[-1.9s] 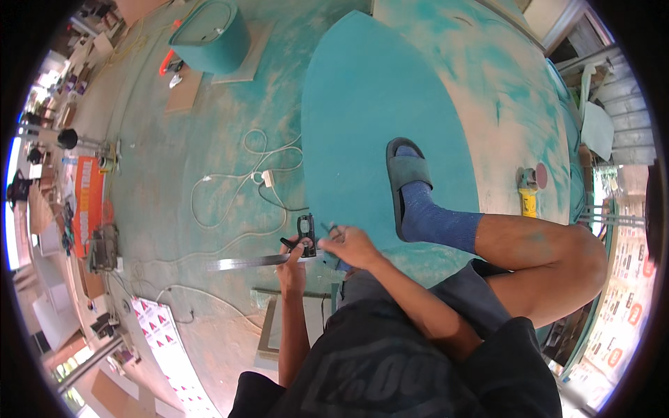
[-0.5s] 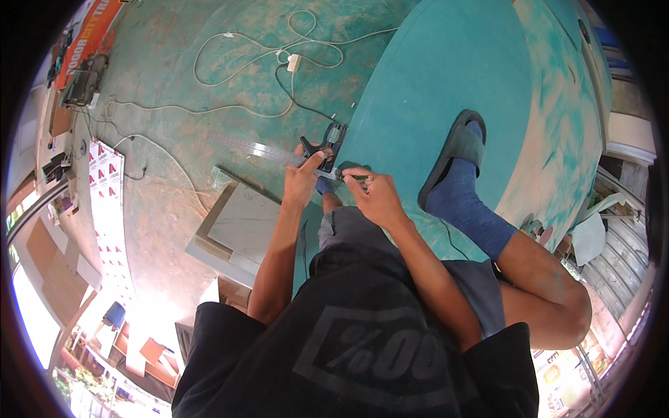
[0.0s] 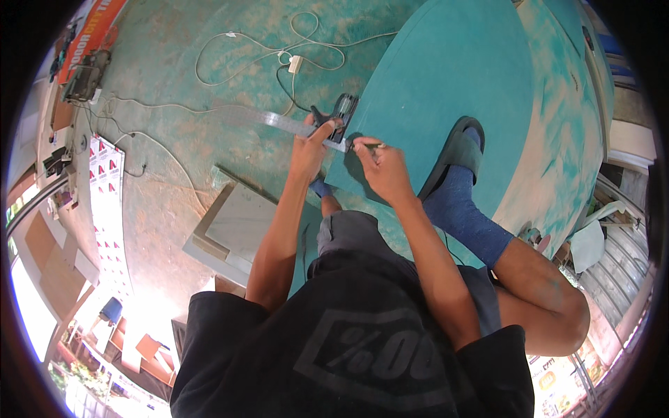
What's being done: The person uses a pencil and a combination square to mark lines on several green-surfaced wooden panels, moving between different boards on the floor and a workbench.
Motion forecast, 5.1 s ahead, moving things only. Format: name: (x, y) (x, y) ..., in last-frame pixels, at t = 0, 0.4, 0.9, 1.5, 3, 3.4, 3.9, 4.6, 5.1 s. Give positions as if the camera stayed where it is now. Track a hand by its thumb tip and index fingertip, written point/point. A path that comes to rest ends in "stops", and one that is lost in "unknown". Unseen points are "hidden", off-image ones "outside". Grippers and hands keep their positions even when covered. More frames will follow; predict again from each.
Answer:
combination square with steel ruler: (322, 125) (325, 119) (308, 159) (294, 181) (350, 137) (338, 118) (329, 196) (478, 96) (497, 103)
dark pencil: (370, 145) (374, 137) (354, 177) (379, 197) (455, 207) (459, 248) hidden hidden hidden
left hand: (331, 122)/(331, 116) (333, 115)/(332, 109) (318, 156)/(317, 148) (300, 171)/(300, 165) (349, 124)/(354, 125) (336, 111)/(342, 114) (342, 200)/(338, 208) unknown
right hand: (360, 146)/(358, 146) (361, 139)/(360, 140) (344, 178)/(344, 177) (372, 196)/(368, 194) (445, 199)/(473, 212) (451, 239)/(453, 241) (394, 202)/(393, 190) (467, 109)/(457, 119) (493, 103)/(480, 102)

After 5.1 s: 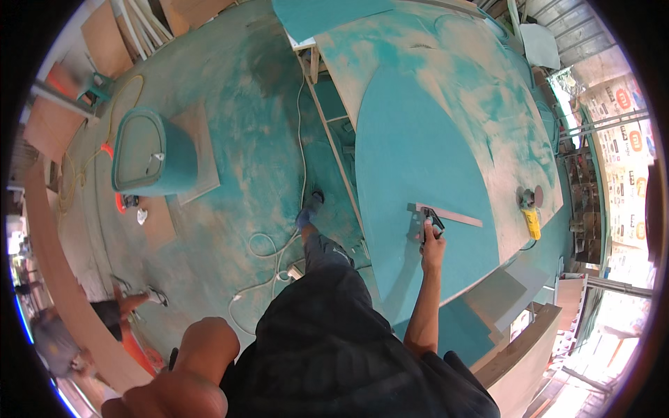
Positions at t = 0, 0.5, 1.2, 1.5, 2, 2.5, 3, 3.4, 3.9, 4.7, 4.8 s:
combination square with steel ruler: (431, 216) (412, 181) (335, 247) (271, 242) (300, 231) (314, 200) (313, 183) (327, 190) (329, 189) (329, 199) (329, 200)
dark pencil: hidden hidden hidden hidden hidden hidden hidden (307, 203) (310, 201) (313, 218) (313, 220)
long teal pointed-arch panel: (418, 183) (418, 183) (422, 200) (424, 207) (424, 216) (433, 213) stops
right hand: (429, 222)/(423, 234) (407, 190)/(404, 207) (320, 232)/(301, 239) (264, 232)/(249, 224) (292, 225)/(284, 209) (306, 185)/(294, 182) (297, 190)/(308, 205) (315, 193)/(322, 200) (319, 191)/(325, 194) (321, 209)/(324, 212) (321, 210)/(324, 213)

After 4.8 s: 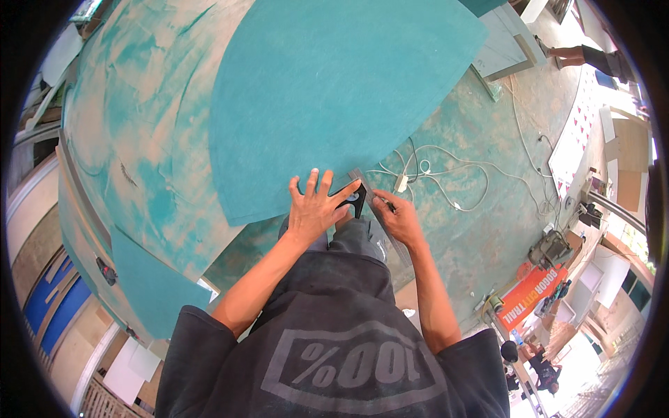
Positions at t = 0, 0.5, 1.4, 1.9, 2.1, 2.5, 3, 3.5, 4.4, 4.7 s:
combination square with steel ruler: (362, 196) (365, 194) (401, 211) (413, 246) (410, 259) (400, 262) (398, 263) (398, 258) (419, 152) (404, 116)
dark pencil: (389, 205) (392, 200) (424, 225) (424, 264) (416, 277) (406, 282) (405, 279) (416, 252) (441, 172) (430, 134)
long teal pointed-arch panel: (329, 96) (329, 96) (329, 96) (329, 96) (329, 96) (329, 96) (329, 96) (329, 96) (316, 73) (318, 71)
left hand: (343, 205)/(359, 181) (348, 202)/(364, 178) (312, 203)/(303, 175) (359, 172)/(362, 141) (359, 173)/(363, 143) (351, 179)/(355, 142) (331, 186)/(336, 150) (332, 186)/(340, 150) (242, 188)/(213, 187) (244, 179)/(221, 180)
right hand: (376, 201)/(375, 192) (380, 196)/(378, 187) (415, 219)/(414, 214) (420, 258)/(417, 253) (412, 271)/(409, 266) (402, 276)/(399, 272) (402, 274)/(399, 270) (400, 272)/(396, 270) (435, 165)/(429, 170) (419, 126)/(412, 131)

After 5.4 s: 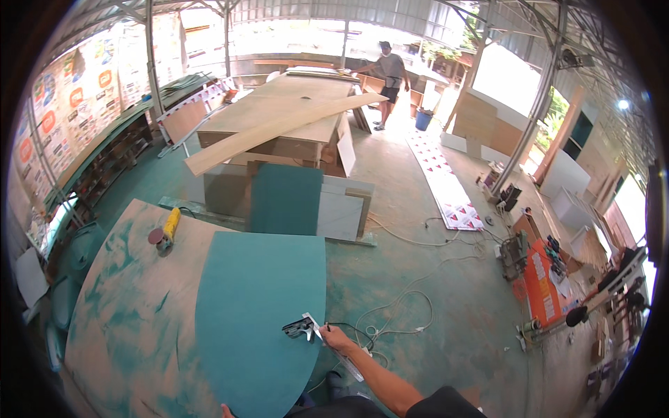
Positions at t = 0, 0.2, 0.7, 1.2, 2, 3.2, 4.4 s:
combination square with steel ruler: (308, 328) (311, 336) (340, 375) (344, 402) (373, 319) (346, 320) (434, 410)
dark pencil: (327, 328) (332, 337) (360, 365) (357, 384) hidden hidden hidden
long teal pointed-arch panel: (261, 313) (263, 318) (276, 355) outside (205, 370) (117, 295) (110, 284)
left hand: (222, 407)/(224, 411) (219, 412)/outside outside outside outside (123, 341)/(127, 355) outside
right hand: (319, 327)/(320, 336) (321, 337)/(323, 346) (353, 369)/(356, 375) (352, 392)/(358, 395) (382, 315)/(379, 322) (353, 327)/(351, 332) (424, 411)/(426, 416)

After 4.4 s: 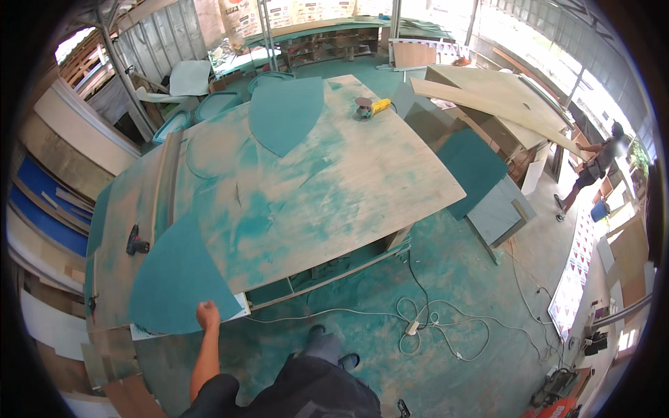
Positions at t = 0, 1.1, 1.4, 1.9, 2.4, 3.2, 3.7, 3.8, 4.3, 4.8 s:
combination square with steel ruler: (403, 409) (237, 322) (235, 317) (238, 312) (237, 299) (386, 366) (420, 348) (426, 332) (434, 278) (411, 265)
dark pencil: hidden (256, 319) hidden hidden hidden hidden hidden hidden (442, 292) (425, 278)
short teal rounded-triangle panel: (180, 284) (187, 285) (201, 273) (213, 254) (212, 241) (355, 268) (394, 256) (397, 246) (409, 219) (406, 208)
left hand: (209, 302)/(210, 310) (144, 283)/(136, 283) (152, 279)/(145, 279) (157, 271)/(148, 274) (158, 254)/(151, 259) (307, 211)/(300, 216) (355, 192)/(346, 194) (358, 182)/(348, 184) (396, 158)/(386, 157) (401, 156)/(394, 151)
right hand: (399, 401)/(393, 406) (249, 317)/(258, 313) (241, 322)/(242, 320) (231, 310)/(238, 313) (244, 299)/(244, 303) (388, 367)/(374, 372) (416, 351)/(408, 346) (426, 337)/(419, 332) (443, 281)/(432, 294) (421, 268)/(417, 286)

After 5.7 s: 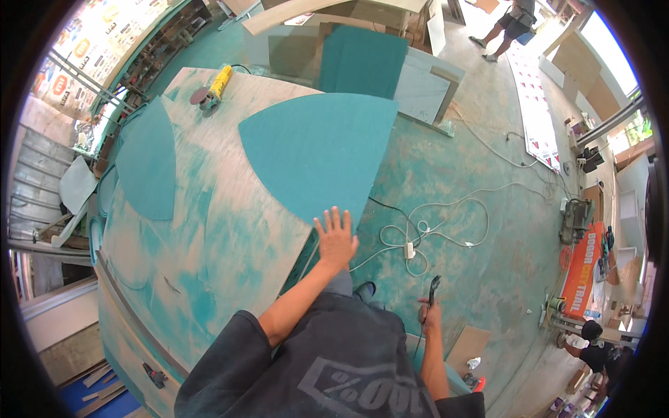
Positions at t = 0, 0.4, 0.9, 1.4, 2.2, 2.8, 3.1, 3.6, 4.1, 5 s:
combination square with steel ruler: (433, 292) (422, 330) (418, 296) (418, 261) (291, 185) (270, 247) (268, 233) (332, 254) (326, 259) (318, 267)
dark pencil: hidden hidden hidden (433, 276) (323, 186) (349, 88) (332, 87) (309, 90) (290, 102) (286, 105)
short teal rounded-triangle panel: (322, 155) (319, 154) (327, 149) (323, 136) (324, 125) (321, 145) (322, 144) (326, 139) (316, 158) (307, 155)
left hand: (351, 240)/(341, 215) (316, 215)/(299, 195) (311, 190)/(301, 171) (331, 199)/(321, 181) (304, 203)/(299, 216) (276, 223)/(267, 248) (271, 216)/(263, 240) (326, 234)/(332, 259) (322, 239)/(325, 270) (318, 251)/(322, 277)
right hand: (434, 296)/(418, 302) (423, 333)/(406, 339) (427, 297)/(414, 309) (427, 264)/(421, 280) (312, 188)/(311, 197) (339, 100)/(343, 89) (321, 95)/(327, 83) (305, 103)/(302, 91) (289, 115)/(281, 102) (289, 118)/(277, 106)

